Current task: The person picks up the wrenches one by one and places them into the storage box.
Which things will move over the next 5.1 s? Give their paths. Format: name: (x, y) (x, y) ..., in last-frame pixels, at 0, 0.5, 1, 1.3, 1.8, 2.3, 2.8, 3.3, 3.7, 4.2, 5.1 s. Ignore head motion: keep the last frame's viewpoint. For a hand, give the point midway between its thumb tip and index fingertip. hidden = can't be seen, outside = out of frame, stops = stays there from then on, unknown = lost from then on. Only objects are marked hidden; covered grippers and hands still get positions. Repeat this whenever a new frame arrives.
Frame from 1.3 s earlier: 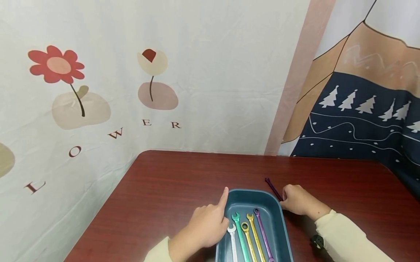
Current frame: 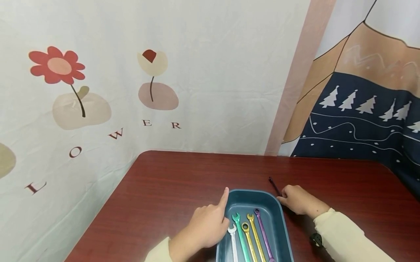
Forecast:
dark purple wrench: (280, 195) (280, 196) (281, 198) (282, 199) (282, 198) (283, 196) (281, 196) (277, 201) (276, 204) (274, 212) (270, 219)
right hand: (276, 204) (276, 204) (278, 206) (278, 205) (278, 205) (281, 203) (280, 204) (276, 209) (274, 212) (272, 220) (268, 227)

